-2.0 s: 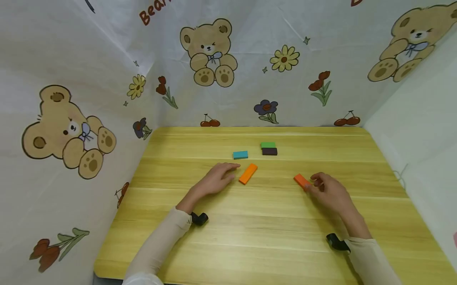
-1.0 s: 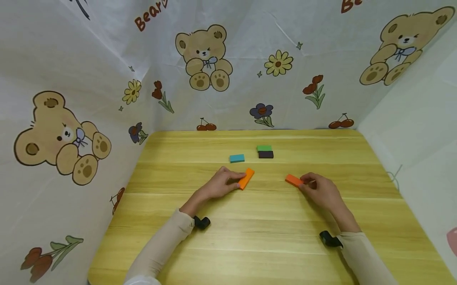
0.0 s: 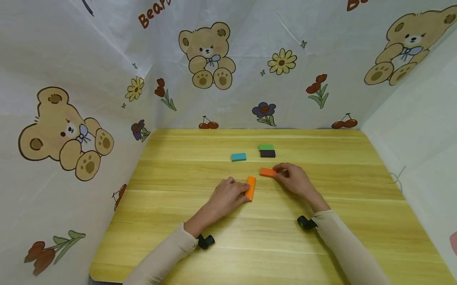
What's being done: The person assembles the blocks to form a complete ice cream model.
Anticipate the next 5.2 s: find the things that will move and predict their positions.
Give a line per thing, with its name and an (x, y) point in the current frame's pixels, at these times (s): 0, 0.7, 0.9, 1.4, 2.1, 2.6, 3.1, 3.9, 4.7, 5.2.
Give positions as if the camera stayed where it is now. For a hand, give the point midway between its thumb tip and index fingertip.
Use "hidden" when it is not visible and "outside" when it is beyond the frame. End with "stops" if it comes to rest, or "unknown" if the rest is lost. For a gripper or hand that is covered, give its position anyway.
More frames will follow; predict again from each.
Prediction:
short red-orange block: (268, 172) (256, 170) (254, 170) (255, 172) (256, 175) (255, 178) stops
left hand: (253, 194) (257, 198) (258, 199) (253, 169) (255, 173) (254, 177) (255, 178) (260, 190) stops
right hand: (276, 173) (264, 171) (263, 170) (264, 171) (264, 176) (262, 178) (263, 178) (276, 151) (276, 153) (274, 155)

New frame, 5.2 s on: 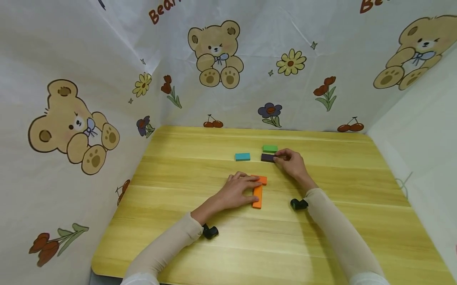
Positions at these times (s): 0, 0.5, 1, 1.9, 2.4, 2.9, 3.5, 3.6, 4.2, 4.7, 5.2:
dark purple block: (268, 158) (265, 160) (261, 166) (258, 172) stops
right hand: (279, 156) (274, 159) (269, 164) (266, 171) (266, 172) (271, 162) (279, 147) (279, 147) (278, 147) (277, 150) (275, 153)

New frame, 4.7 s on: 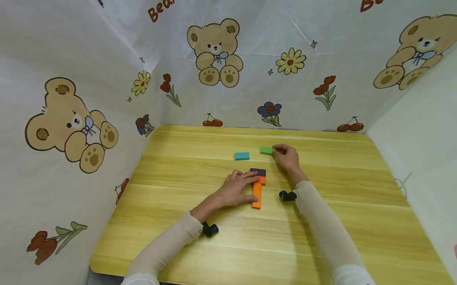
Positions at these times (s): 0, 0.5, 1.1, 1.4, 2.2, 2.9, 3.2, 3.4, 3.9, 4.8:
green block: (268, 150) (266, 153) (262, 158) (260, 161) (257, 166) stops
light blue block: (242, 156) (242, 156) (242, 156) (242, 156) (242, 156) (242, 156) (242, 156) (241, 155) (246, 155) (257, 158)
right hand: (276, 149) (275, 152) (271, 156) (269, 160) (265, 164) (259, 156) (249, 152) (246, 153) (252, 153) (263, 156)

